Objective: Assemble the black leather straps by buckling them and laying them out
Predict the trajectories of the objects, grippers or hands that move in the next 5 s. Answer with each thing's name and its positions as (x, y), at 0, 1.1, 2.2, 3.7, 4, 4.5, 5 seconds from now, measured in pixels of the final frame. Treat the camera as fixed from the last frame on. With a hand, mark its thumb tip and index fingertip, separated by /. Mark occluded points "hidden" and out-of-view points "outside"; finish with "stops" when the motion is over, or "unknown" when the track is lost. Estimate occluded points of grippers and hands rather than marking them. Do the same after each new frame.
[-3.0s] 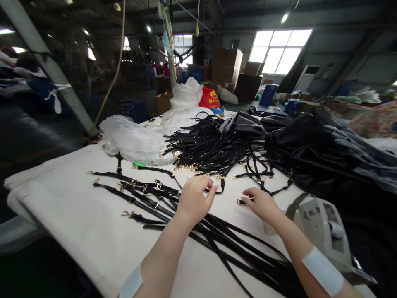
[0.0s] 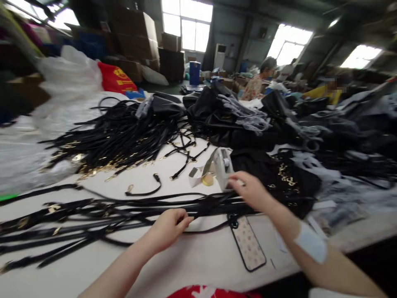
short black buckle strap: (146, 193) (146, 193) (169, 199) (198, 214) (193, 213) (194, 208) (196, 206)
long black leather strap: hidden (180, 223) (199, 190) (228, 197) stops
left hand: (193, 217)/(185, 228) (171, 230)/(168, 235) (171, 192)/(173, 207) (197, 218)/(196, 227) (195, 215)/(192, 224) (200, 210)/(195, 215) (200, 209)/(198, 215)

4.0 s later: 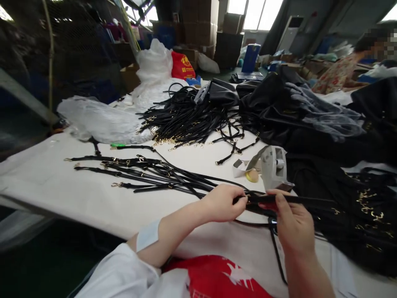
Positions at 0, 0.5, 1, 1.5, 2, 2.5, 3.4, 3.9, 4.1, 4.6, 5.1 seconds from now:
short black buckle strap: (242, 199) (243, 195) (245, 195) (248, 197) (244, 197) (249, 200) (249, 199) (253, 197) (252, 201) (247, 197) (233, 199)
long black leather strap: (285, 199) (281, 198) (283, 201) (295, 196) (290, 195) (298, 206) (275, 206) (274, 206) (271, 208) (265, 208) (258, 197)
left hand: (245, 201)/(240, 208) (250, 199)/(243, 202) (249, 198)/(246, 203) (259, 206)/(255, 200) (257, 205)/(252, 199) (262, 209)/(255, 203) (268, 213)/(260, 202) (260, 201)/(264, 192) (263, 207)/(260, 191) (259, 203)/(250, 202) (225, 164)/(219, 172)
right hand: (276, 194)/(269, 193) (283, 194)/(271, 193) (262, 202)/(264, 197) (304, 194)/(293, 184) (287, 194)/(284, 183) (335, 201)/(285, 201) (268, 201)/(271, 212) (257, 208)/(259, 195) (256, 205)/(257, 197) (252, 203)/(254, 202) (256, 203)/(261, 202)

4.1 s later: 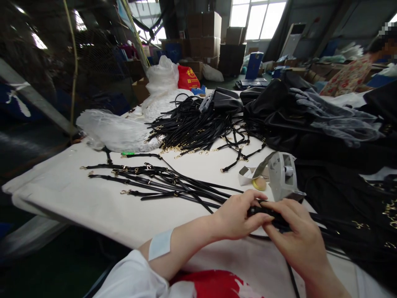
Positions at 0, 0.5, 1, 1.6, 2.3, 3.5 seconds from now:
short black buckle strap: (259, 212) (254, 208) (240, 209) (238, 214) (234, 204) (244, 203)
long black leather strap: (280, 220) (274, 221) (266, 208) (263, 206) (281, 238) (279, 238)
left hand: (272, 219)/(267, 201) (267, 214)/(257, 213) (230, 173)/(224, 181) (273, 222)/(273, 211) (240, 214)/(245, 207) (259, 218)/(257, 209)
right hand: (264, 216)/(265, 208) (260, 214)/(262, 213) (264, 215)/(270, 214) (273, 215)/(268, 206) (275, 224)/(264, 211) (263, 212)/(270, 230)

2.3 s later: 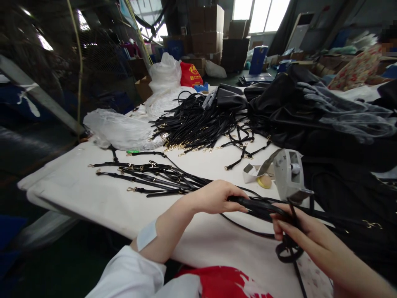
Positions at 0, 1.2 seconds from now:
short black buckle strap: (239, 201) (250, 201)
left hand: (246, 212)/(251, 205) (265, 216)/(263, 207)
right hand: (282, 222)/(270, 209) (269, 210)/(276, 228)

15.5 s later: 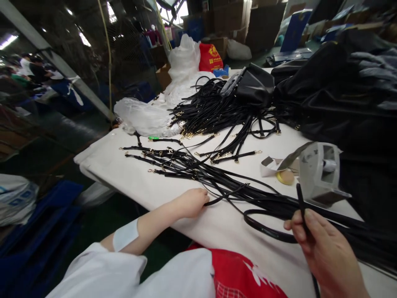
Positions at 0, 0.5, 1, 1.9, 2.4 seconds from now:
long black leather strap: (270, 232) (267, 232) (269, 208) (269, 208) (273, 210)
short black buckle strap: (214, 201) (240, 180) (255, 177) (264, 181) (261, 189)
left hand: (207, 206)/(206, 207) (243, 186)/(237, 184) (268, 180)/(264, 185) (267, 174)/(265, 191) (279, 188)/(255, 199)
right hand: (305, 213)/(295, 219) (306, 216)/(292, 223) (278, 204)/(267, 217) (276, 206)/(266, 219) (278, 207)/(268, 223)

